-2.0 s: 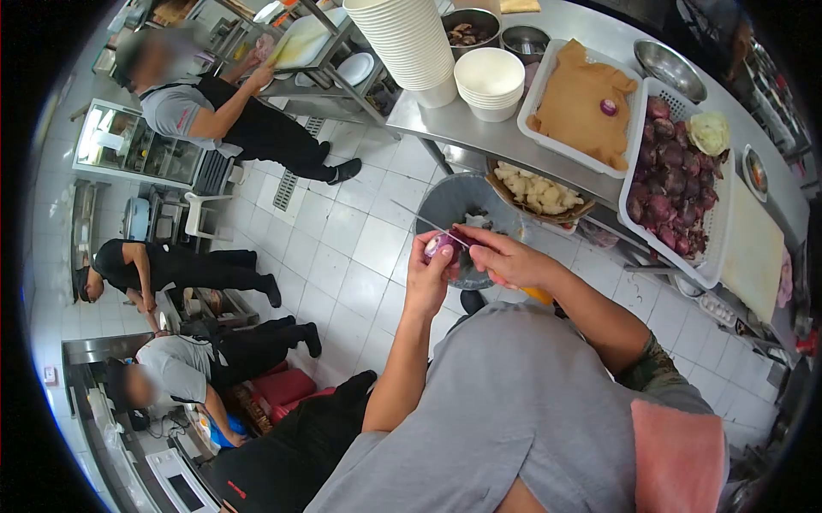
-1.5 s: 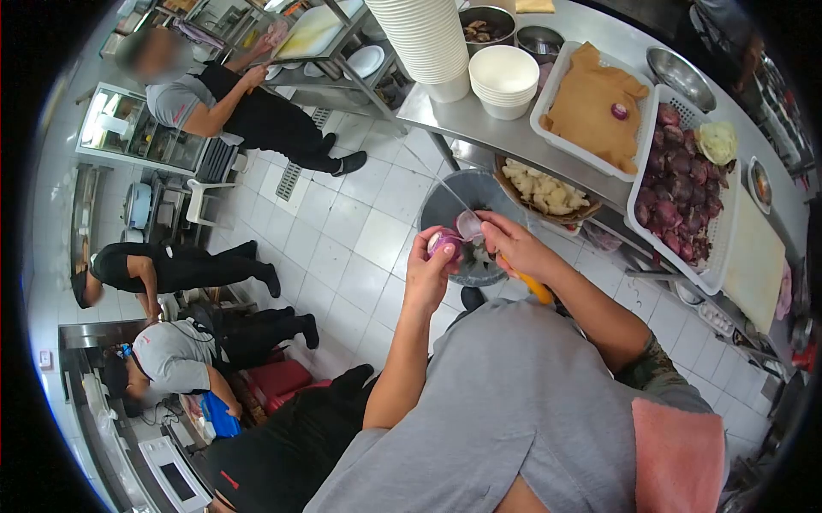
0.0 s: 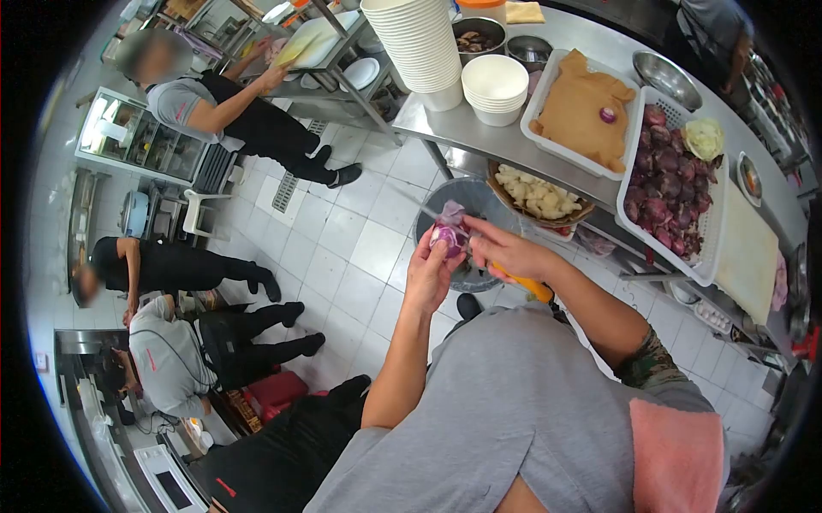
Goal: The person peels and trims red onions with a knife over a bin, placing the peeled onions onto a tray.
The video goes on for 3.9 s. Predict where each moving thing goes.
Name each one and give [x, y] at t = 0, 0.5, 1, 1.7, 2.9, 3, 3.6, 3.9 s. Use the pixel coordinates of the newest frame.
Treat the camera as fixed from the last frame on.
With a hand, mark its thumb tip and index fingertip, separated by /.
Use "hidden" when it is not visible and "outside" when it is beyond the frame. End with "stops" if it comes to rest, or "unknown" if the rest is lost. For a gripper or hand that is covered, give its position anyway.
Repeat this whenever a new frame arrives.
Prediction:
large knife with orange handle: [465, 236] [480, 242] [466, 247] [494, 233] [566, 237] [555, 232] [508, 245] [509, 242]
red onion: [447, 241] [445, 247] [443, 245] [440, 236] [583, 108] stops
red onion: hidden hidden hidden hidden [549, 180] [501, 196] [464, 209] [465, 209]
left hand: [441, 239]/[446, 222] [449, 254]/[449, 230] [459, 248]/[448, 228] [430, 226]/[455, 216] [543, 160]/[549, 162] [485, 177]/[503, 179] [435, 195]/[466, 196] [439, 197]/[466, 197]
right hand: [472, 238]/[462, 224] [471, 240]/[464, 229] [474, 247]/[462, 235] [494, 228]/[497, 223] [577, 248]/[565, 250] [565, 250]/[561, 238] [529, 271]/[527, 234] [530, 267]/[526, 234]

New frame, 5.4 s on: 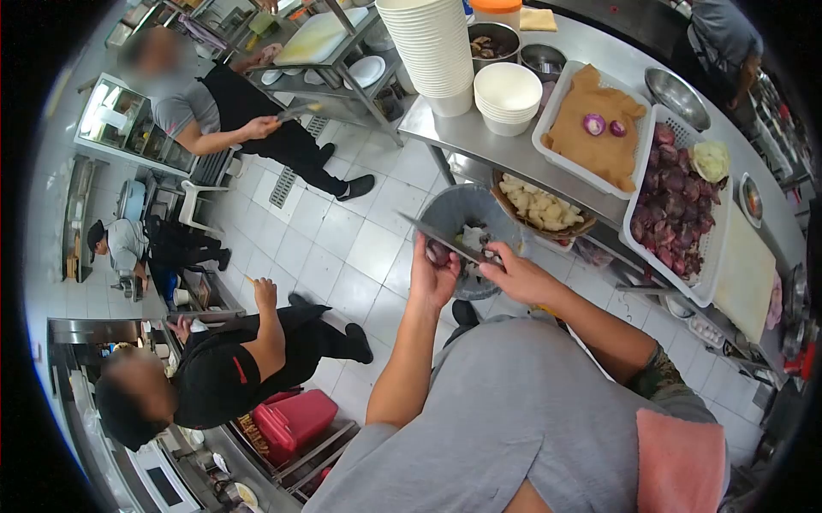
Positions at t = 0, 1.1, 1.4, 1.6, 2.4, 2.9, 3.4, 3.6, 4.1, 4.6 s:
large knife with orange handle: [473, 254] [470, 274] [463, 267] [463, 260] [493, 241] [471, 251] [469, 255] [474, 253] [469, 263] [474, 248]
red onion: [438, 251] [435, 247] [458, 258] [463, 260] [461, 246] [451, 254] [466, 258] [464, 256] [456, 247] [454, 254]
left hand: [416, 233]/[433, 238] [403, 233]/[437, 236] [432, 244]/[457, 248] [432, 247]/[461, 250] [445, 239]/[457, 239] [444, 243]/[453, 243] [458, 243]/[467, 244] [455, 243]/[464, 245] [440, 234]/[457, 239] [438, 235]/[455, 239]
right hand: [483, 268]/[492, 248] [488, 295]/[486, 261] [480, 284]/[478, 251] [477, 275]/[478, 252] [494, 231]/[486, 240] [489, 265]/[490, 240] [487, 271]/[480, 244] [488, 264]/[479, 244] [482, 276]/[479, 238] [483, 255]/[472, 238]

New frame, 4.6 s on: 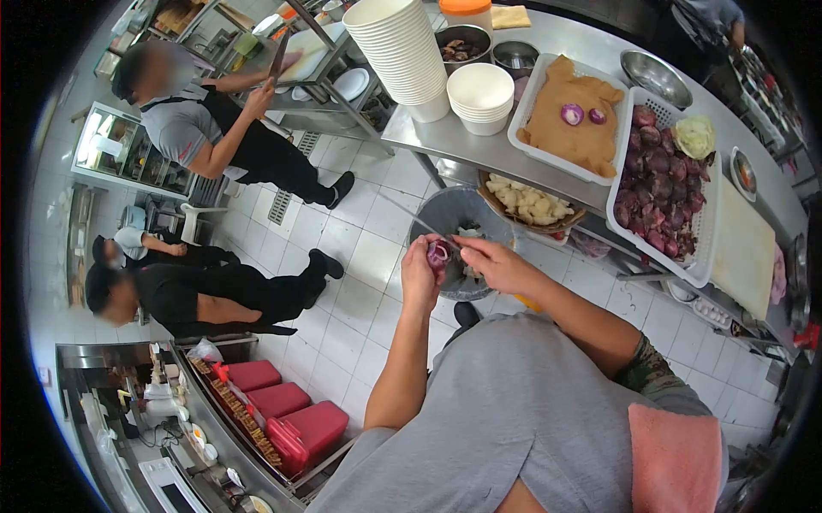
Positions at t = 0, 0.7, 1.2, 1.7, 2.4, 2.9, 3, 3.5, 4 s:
large knife with orange handle: [455, 246] [459, 255] [477, 243] [465, 259] [483, 250] [481, 254] [484, 244] [472, 236] [473, 221]
red onion: [438, 254] [440, 252] [435, 247] [435, 244] [439, 248] [440, 247] [439, 247] [433, 253] [420, 252]
left hand: [421, 237]/[438, 239] [425, 241]/[441, 243] [440, 245]/[443, 237] [440, 245]/[438, 237] [446, 250]/[443, 231] [439, 251]/[443, 235] [437, 249]/[442, 233] [424, 252]/[432, 237] [411, 256]/[409, 235]
right hand: [463, 252]/[453, 237] [467, 260]/[455, 246] [472, 240]/[461, 228] [467, 259]/[456, 243] [479, 242]/[470, 237] [474, 240]/[466, 234] [476, 232]/[469, 226] [469, 224]/[461, 219] [468, 217]/[468, 217]

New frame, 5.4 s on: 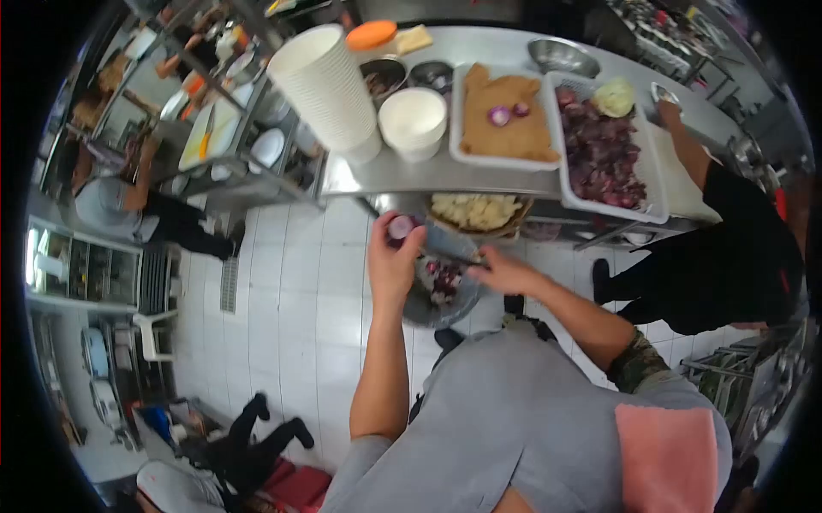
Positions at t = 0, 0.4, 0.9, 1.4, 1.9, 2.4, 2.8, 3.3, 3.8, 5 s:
large knife with orange handle: [467, 262] [489, 259] [482, 247] [496, 230] [456, 300] [435, 292] [405, 283] [420, 264] [436, 255] [436, 290]
red onion: [401, 230] [503, 138] [523, 118] stops
red onion: hidden hidden [602, 127] [421, 253] [395, 287] [392, 281] [408, 280] [411, 286] [401, 295] [400, 279]
left hand: [420, 228]/[403, 217] [551, 130]/[528, 115] [612, 158]/[612, 133] [390, 249]/[420, 238] [363, 291]/[392, 273] [366, 288]/[390, 269] [384, 292]/[403, 271] [374, 283]/[408, 274] [371, 283]/[398, 281] [377, 280]/[398, 267]
right hand: [469, 272]/[479, 252] [498, 268]/[502, 254] [521, 260]/[506, 245] [515, 246]/[507, 229] [486, 313]/[472, 287] [459, 305]/[444, 274] [428, 298]/[416, 267] [428, 260]/[431, 277] [432, 244]/[428, 255] [456, 304]/[443, 274]

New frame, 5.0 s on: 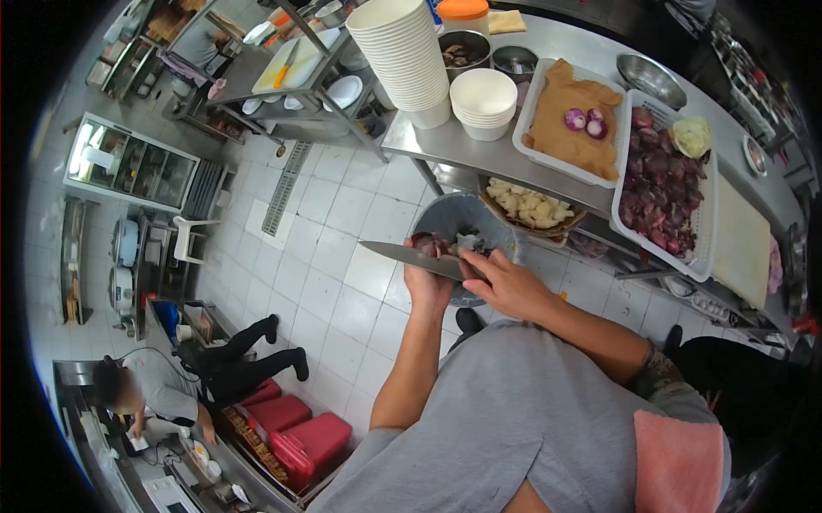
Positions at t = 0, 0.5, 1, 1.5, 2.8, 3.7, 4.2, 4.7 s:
large knife with orange handle: [455, 268] [439, 251] [463, 246] [471, 240] [448, 252] [492, 234] [443, 269] [445, 242]
red onion: [428, 248] [436, 255] [445, 257] [428, 257] [437, 267] [434, 269] [426, 259] [429, 260]
left hand: [406, 241]/[429, 236] [418, 248]/[440, 239] [426, 246]/[447, 244] [413, 247]/[429, 242] [424, 248]/[440, 248] [428, 277]/[433, 248] [445, 273]/[429, 241] [444, 270]/[431, 242]
right hand: [469, 287]/[467, 254] [447, 254]/[452, 246] [467, 235]/[467, 250] [473, 237]/[472, 238] [466, 260]/[453, 256] [480, 222]/[477, 220] [458, 283]/[441, 248] [461, 259]/[451, 235]

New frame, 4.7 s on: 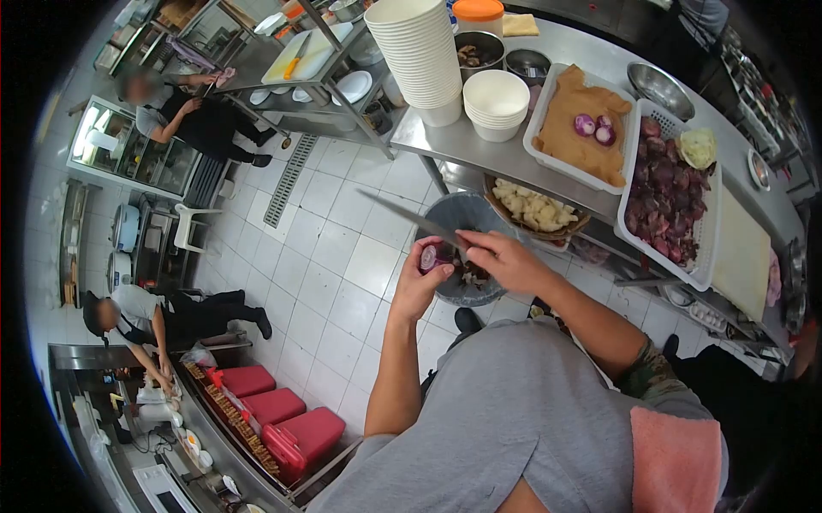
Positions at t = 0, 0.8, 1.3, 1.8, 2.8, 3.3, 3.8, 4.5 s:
large knife with orange handle: [453, 239] [455, 260] [463, 245] [448, 261] [443, 268] [439, 265] [461, 260] [448, 252]
left hand: [450, 267]/[439, 238] [452, 267]/[435, 245] [453, 270]/[443, 245] [452, 266]/[434, 237] [438, 265]/[432, 237] [449, 267]/[433, 237] [444, 271]/[434, 237] [413, 251]/[419, 231]
right hand: [469, 257]/[459, 232] [468, 274]/[455, 244] [475, 255]/[463, 235] [464, 277]/[451, 242] [459, 284]/[452, 242] [458, 286]/[453, 246] [463, 256]/[452, 250] [458, 264]/[458, 228]

